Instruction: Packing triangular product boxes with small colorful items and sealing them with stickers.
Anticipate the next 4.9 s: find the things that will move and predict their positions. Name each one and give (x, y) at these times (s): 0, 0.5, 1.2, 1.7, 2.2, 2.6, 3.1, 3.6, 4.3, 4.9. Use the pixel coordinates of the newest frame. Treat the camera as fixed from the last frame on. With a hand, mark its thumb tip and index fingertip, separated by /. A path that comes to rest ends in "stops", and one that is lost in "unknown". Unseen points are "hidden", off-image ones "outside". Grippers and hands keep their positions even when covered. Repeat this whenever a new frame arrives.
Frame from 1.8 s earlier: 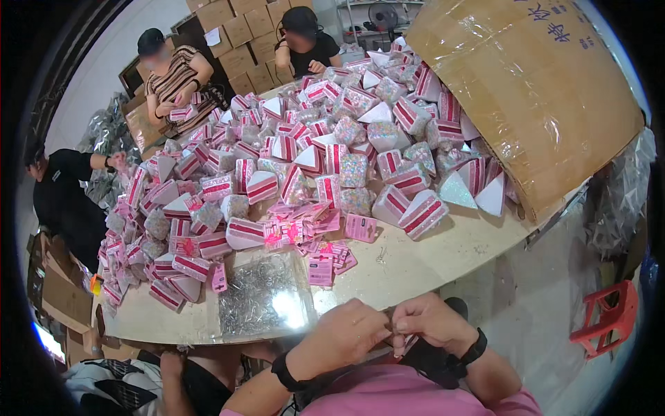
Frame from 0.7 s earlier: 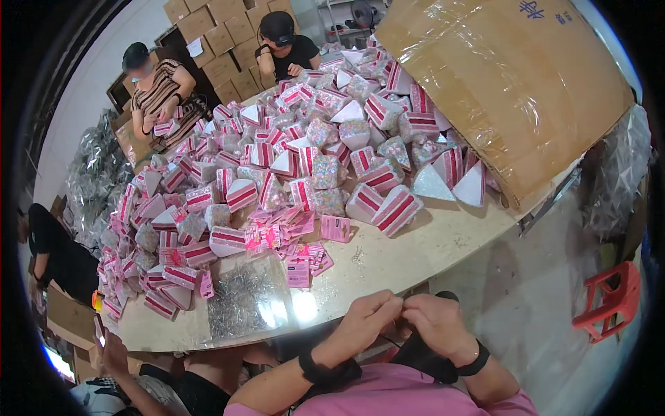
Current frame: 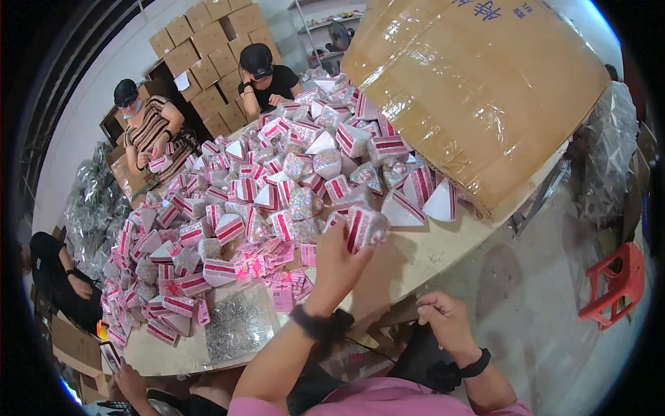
wrapped cake-slice toy with sprinkles: (366, 229) (337, 289) (321, 290) (324, 290) (319, 291) (327, 293) (327, 292) (167, 277) stops
pink hang tag: hidden hidden hidden hidden hidden hidden (358, 329) (147, 236) hidden hidden
left hand: (370, 250)/(352, 230) (340, 311)/(339, 284) (335, 313)/(315, 285) (337, 314)/(312, 288) (338, 315)/(293, 293) (337, 317)/(298, 294) (331, 313)/(298, 288) (244, 277)/(251, 265) (359, 327)/(345, 294) (345, 335)/(338, 305)
right hand: (420, 310)/(418, 304) (370, 314)/(366, 306) (340, 309)/(335, 302) (344, 309)/(339, 302) (349, 309)/(345, 303) (345, 305)/(346, 302) (331, 299)/(337, 287) (369, 282)/(371, 282) (374, 325)/(365, 292) (377, 322)/(368, 283)

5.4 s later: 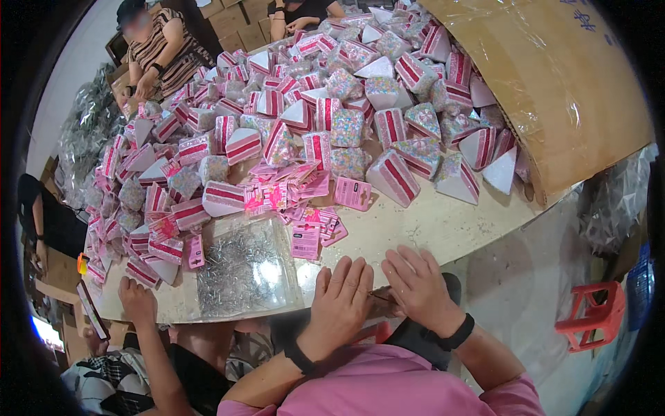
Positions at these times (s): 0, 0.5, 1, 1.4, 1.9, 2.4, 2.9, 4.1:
pink hang tag: (304, 241) (304, 241) (304, 241) (313, 247) (325, 255) (339, 264) (326, 261) (396, 291)
left hand: (364, 295)/(369, 268) (362, 307)/(368, 289) (375, 310)/(376, 300) (310, 239)/(312, 216) (316, 218)/(313, 210) (324, 246)/(340, 241) (325, 251)/(330, 267) (347, 274)/(340, 257)
right hand: (394, 289)/(388, 265) (393, 303)/(390, 292) (394, 292)/(391, 294) (426, 244)/(427, 248) (422, 246)/(425, 247) (394, 254)/(396, 251) (373, 245)/(376, 244) (391, 241)/(389, 243)

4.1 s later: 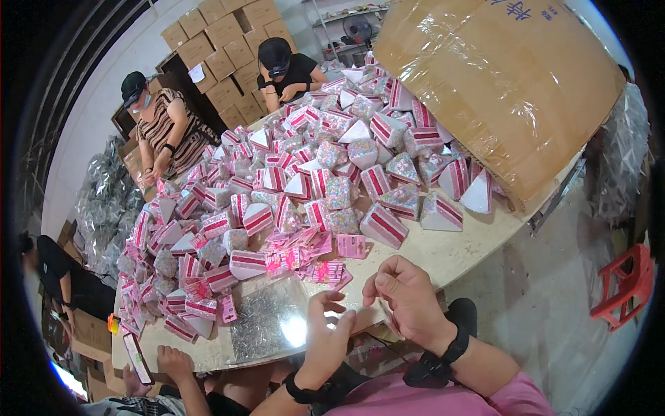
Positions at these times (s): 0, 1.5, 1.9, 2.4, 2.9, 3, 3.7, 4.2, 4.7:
wrapped cake-slice toy with sprinkles: (383, 226) (383, 226) (383, 226) (383, 226) (383, 226) (383, 226) (392, 236) (387, 224) (393, 227)
pink hang tag: (389, 315) hidden (387, 369) hidden hidden hidden hidden hidden hidden
left hand: (351, 309)/(345, 297) (360, 358)/(356, 347) (357, 338)/(350, 341) (358, 328)/(357, 340) (388, 295)/(382, 282) (386, 265)/(385, 240) (386, 245)/(379, 224) (375, 233)/(364, 208) (389, 242)/(377, 204)
right hand: (377, 277)/(377, 279) (355, 347)/(360, 352) (358, 350)/(360, 337) (366, 341)/(367, 332) (408, 324)/(404, 315) (415, 320)/(412, 312) (426, 308)/(425, 303) (424, 303)/(422, 301) (424, 298)/(422, 297)

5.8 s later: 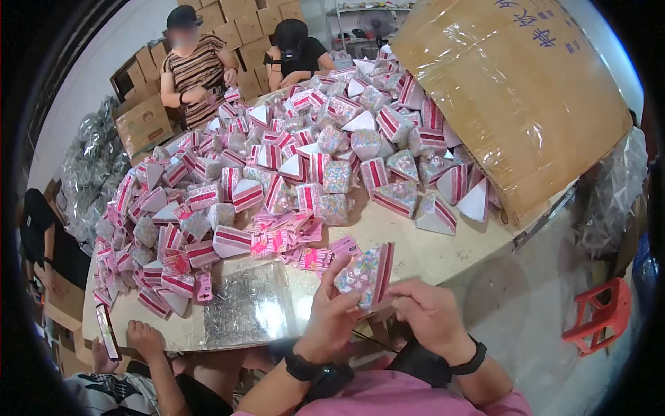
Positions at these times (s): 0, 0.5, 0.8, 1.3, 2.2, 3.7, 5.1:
wrapped cake-slice toy with sprinkles: (366, 275) (336, 269) (336, 269) (340, 270) (353, 263) (195, 200) (195, 200)
pink hang tag: hidden hidden hidden hidden (387, 320) (200, 195) (200, 195)
left hand: (359, 292)/(350, 257) (349, 295)/(316, 260) (349, 296)/(313, 261) (352, 297)/(312, 262) (353, 293)/(315, 259) (387, 315)/(394, 281) (389, 312)/(383, 310)
right hand: (394, 301)/(388, 291) (365, 304)/(360, 289) (364, 303)/(358, 290) (368, 300)/(361, 293) (363, 283)/(365, 276) (411, 298)/(408, 275) (408, 314)/(409, 304)

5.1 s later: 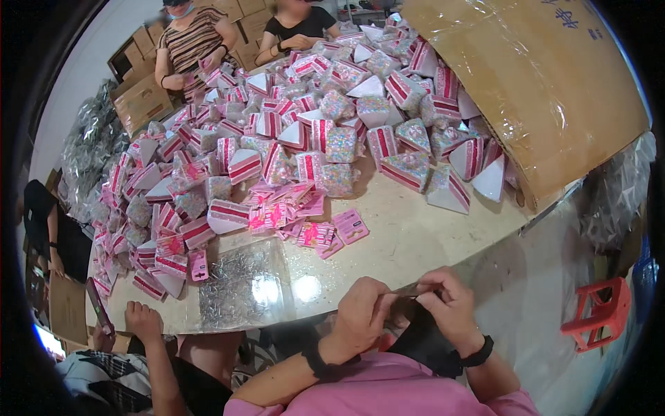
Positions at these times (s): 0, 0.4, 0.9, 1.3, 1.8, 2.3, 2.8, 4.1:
pink hang tag: (350, 226) (350, 226) (367, 256) (363, 280) (341, 282) (356, 286) (357, 282) (390, 305)
left hand: (394, 297)/(389, 294) (389, 282)/(378, 270) (376, 300)/(370, 268) (358, 310)/(364, 293) (322, 279)/(329, 282) (333, 275)/(345, 280) (336, 274)/(346, 277) (368, 286)/(363, 289)
right hand: (415, 300)/(417, 289) (418, 282)/(415, 283) (437, 274)/(434, 276) (434, 272)/(431, 273) (416, 276)/(414, 275) (403, 272)/(402, 269) (392, 282)/(391, 280) (392, 269)/(381, 264)

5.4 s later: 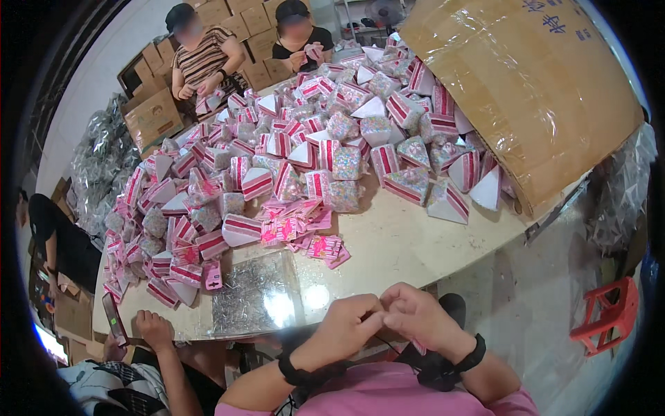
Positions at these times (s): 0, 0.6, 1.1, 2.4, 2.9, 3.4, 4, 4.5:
wrapped cake-slice toy with sprinkles: (447, 203) (447, 203) (447, 203) (450, 232) (447, 248) (420, 277) (388, 273) (387, 266)
left hand: (385, 316)/(378, 318) (387, 310)/(383, 324) (441, 257)/(438, 235) (453, 248)/(441, 213) (435, 266)/(439, 218) (425, 302)/(410, 257) (392, 297)/(368, 256) (386, 294)/(379, 256)
right hand: (383, 321)/(381, 308) (398, 320)/(399, 318) (445, 300)/(446, 295) (453, 292)/(449, 291) (453, 287)/(449, 285) (438, 298)/(432, 290) (410, 301)/(404, 291) (401, 298)/(395, 291)

